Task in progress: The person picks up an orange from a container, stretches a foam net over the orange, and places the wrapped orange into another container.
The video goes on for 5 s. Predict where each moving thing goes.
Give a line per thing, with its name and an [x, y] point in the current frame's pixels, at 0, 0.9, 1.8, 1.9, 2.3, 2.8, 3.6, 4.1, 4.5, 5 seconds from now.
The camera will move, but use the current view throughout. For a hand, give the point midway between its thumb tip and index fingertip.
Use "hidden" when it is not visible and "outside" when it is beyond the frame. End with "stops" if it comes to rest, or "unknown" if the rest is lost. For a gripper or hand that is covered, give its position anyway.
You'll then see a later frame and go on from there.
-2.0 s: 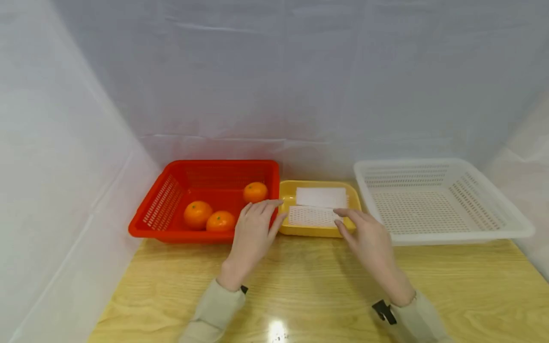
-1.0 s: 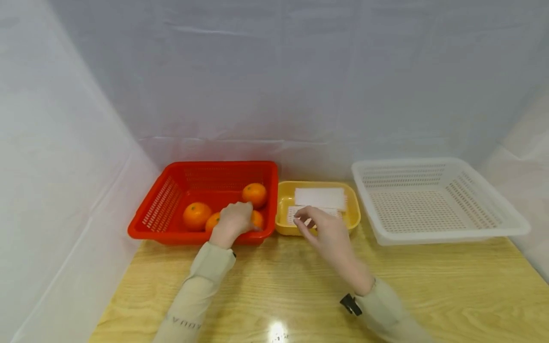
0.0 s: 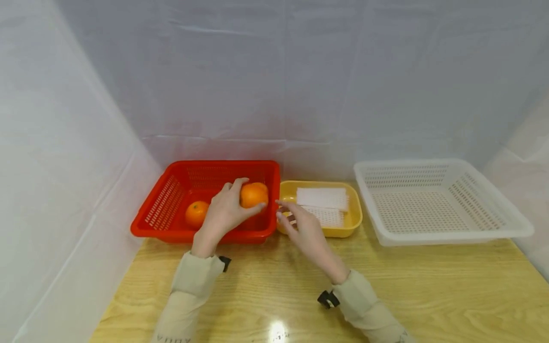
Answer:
orange: [252, 196] [293, 202] [316, 243] [316, 246] [315, 255] [315, 259] stops
white foam net sleeve: [321, 216] [321, 216] [321, 216] [321, 216] [321, 216] [321, 216] [321, 216] [309, 217] [311, 210] [316, 195]
left hand: [250, 193] [285, 203] [307, 238] [307, 242] [307, 250] [308, 255] stops
right hand: [269, 207] [290, 196] [309, 240] [309, 244] [309, 252] [308, 256] [310, 214] [307, 214] [309, 205] [319, 191]

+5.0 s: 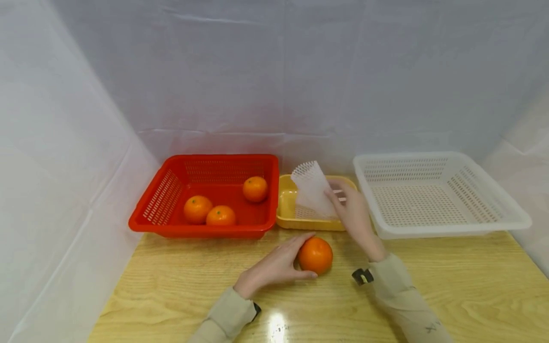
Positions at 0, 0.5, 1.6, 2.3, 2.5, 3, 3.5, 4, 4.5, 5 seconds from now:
white foam net sleeve: [315, 189] [325, 183] [316, 195] [317, 212] [312, 210] [308, 214] [319, 217] [317, 226] [314, 240] [314, 247]
left hand: [307, 250] [307, 243] [287, 196] [296, 197] [299, 202] [301, 208] [301, 208] [296, 213] [294, 225] [292, 232]
right hand: [317, 185] [328, 184] [318, 202] [311, 207] [311, 210] [314, 206] [315, 215] [324, 218] [323, 227] [323, 235]

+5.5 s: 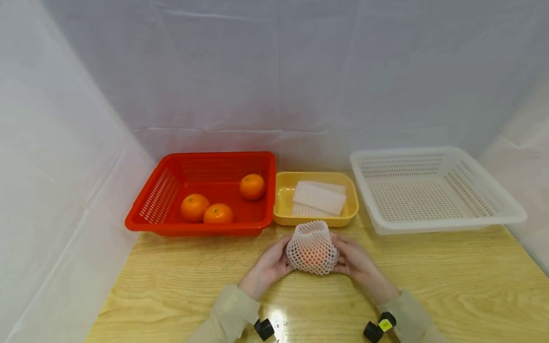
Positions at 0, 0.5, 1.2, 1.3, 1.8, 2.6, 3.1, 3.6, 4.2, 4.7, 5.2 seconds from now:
orange: [312, 251] [311, 249] [309, 243] [310, 243] [310, 242] [308, 236] [308, 235] [303, 230] [309, 228] [319, 222] [319, 225]
white foam net sleeve: [312, 249] [311, 249] [309, 243] [309, 244] [308, 243] [305, 238] [308, 237] [306, 236] [309, 232] [318, 227] [319, 229]
left hand: [289, 233] [290, 232] [289, 222] [289, 220] [294, 220] [292, 219] [289, 214] [290, 214] [293, 214] [294, 208] [301, 206]
right hand: [320, 234] [317, 237] [315, 231] [313, 231] [314, 227] [315, 218] [315, 217] [313, 221] [304, 222] [313, 215] [308, 221]

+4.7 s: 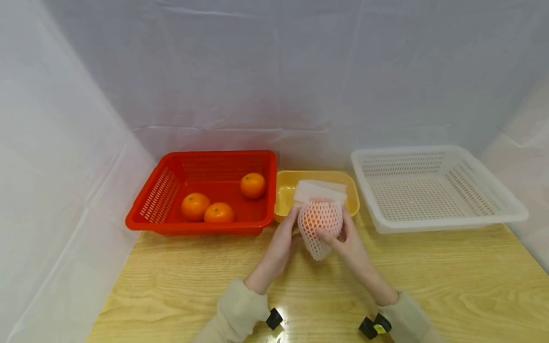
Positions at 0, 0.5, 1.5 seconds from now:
orange: [320, 221] [320, 224] [342, 205]
white foam net sleeve: [319, 226] [320, 228] [342, 208]
right hand: [314, 214] [309, 220] [333, 201]

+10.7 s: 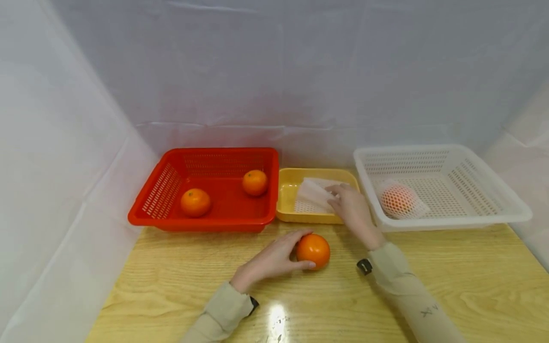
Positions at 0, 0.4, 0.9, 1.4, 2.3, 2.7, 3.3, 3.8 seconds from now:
white foam net sleeve: [320, 194] [322, 188] [328, 184] [335, 185] [335, 195] [330, 203] [325, 217] [310, 223]
left hand: [306, 244] [305, 244] [304, 243] [303, 227] [298, 202] [297, 200] [297, 204] [305, 211]
right hand: [319, 193] [322, 186] [324, 183] [326, 186] [320, 202] [315, 206] unknown

